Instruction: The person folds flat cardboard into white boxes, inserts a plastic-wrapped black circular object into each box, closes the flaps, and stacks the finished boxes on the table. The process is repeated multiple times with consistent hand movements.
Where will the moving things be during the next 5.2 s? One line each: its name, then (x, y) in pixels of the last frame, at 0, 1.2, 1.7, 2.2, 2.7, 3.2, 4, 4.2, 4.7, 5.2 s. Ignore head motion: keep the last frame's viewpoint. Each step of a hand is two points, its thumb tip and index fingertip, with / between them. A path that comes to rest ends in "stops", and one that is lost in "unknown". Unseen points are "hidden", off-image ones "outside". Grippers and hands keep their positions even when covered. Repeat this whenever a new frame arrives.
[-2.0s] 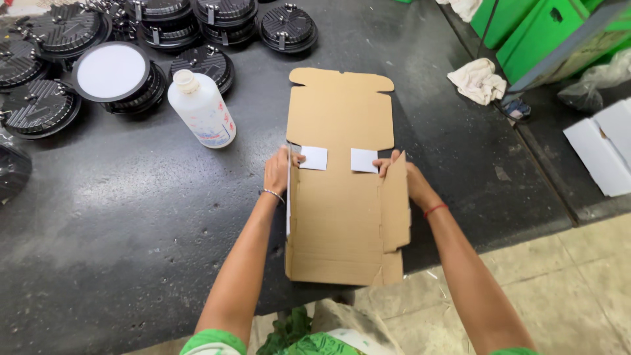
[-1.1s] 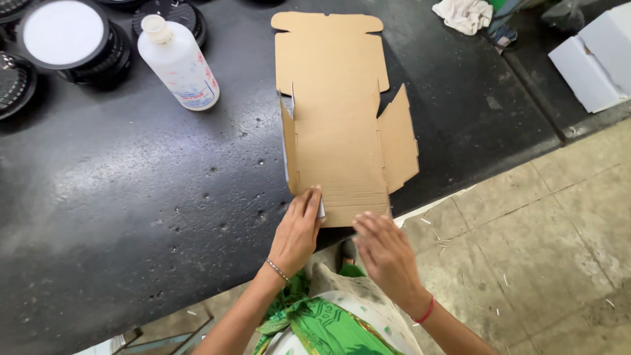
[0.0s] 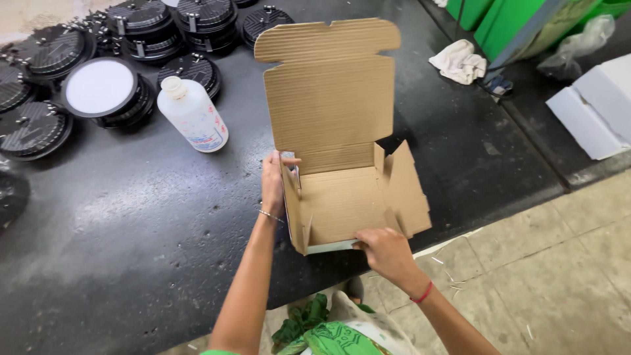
white and brown cardboard box: (342, 192) (351, 196) (354, 188) (335, 166) (340, 165) (338, 167) (335, 177) (334, 180) (322, 172) (316, 171)
left hand: (275, 152)/(295, 154) (308, 184)/(295, 162) (304, 183)/(286, 166) (328, 199)/(323, 186) (330, 211)/(343, 189) (330, 217)/(330, 206) (346, 197)/(337, 195) (372, 241)/(342, 227) (336, 208)/(318, 190) (337, 205)/(328, 189)
right hand: (358, 245)/(358, 241) (351, 244)/(327, 230) (353, 247)/(357, 234) (338, 217)/(339, 210) (334, 222)/(345, 207) (336, 226)/(350, 217) (400, 208)/(388, 190) (398, 206)/(389, 201) (363, 177)/(343, 171) (349, 177)/(330, 181)

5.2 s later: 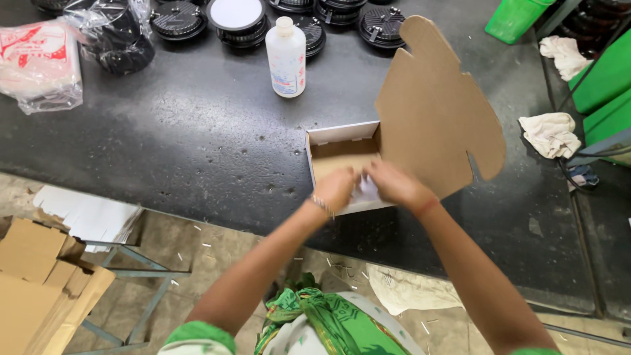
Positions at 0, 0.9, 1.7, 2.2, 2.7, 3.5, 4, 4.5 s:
white and brown cardboard box: (355, 163) (356, 168) (379, 167) (412, 162) (387, 178) (383, 171) (383, 168) (380, 182)
plastic-wrapped black circular object: (110, 27) (110, 27) (110, 27) (100, 17) (186, 61) (378, 158) (364, 145) (364, 145)
left hand: (355, 200)/(355, 181) (371, 213)/(356, 213) (376, 220)/(380, 203) (129, 20)/(105, 6) unknown
right hand: (379, 184)/(361, 177) (372, 212)/(372, 208) (400, 201)/(394, 196) (378, 190)/(383, 181) (368, 229)/(360, 206) (449, 216)/(464, 207) (461, 133)/(479, 134) (434, 201)/(437, 182)

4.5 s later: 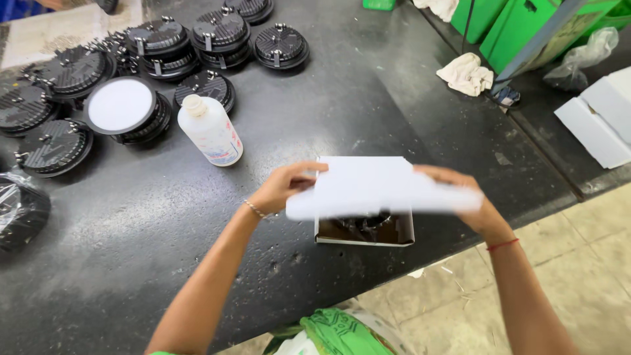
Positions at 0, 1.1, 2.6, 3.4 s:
white and brown cardboard box: (365, 195) (373, 182) (371, 151) (377, 158)
left hand: (312, 186)/(327, 168) (323, 180)/(304, 137) (324, 121)/(321, 122) (380, 113)/(360, 118)
right hand: (424, 189)/(415, 170) (422, 183)/(426, 156) (419, 148)/(431, 131) (384, 103)/(394, 109)

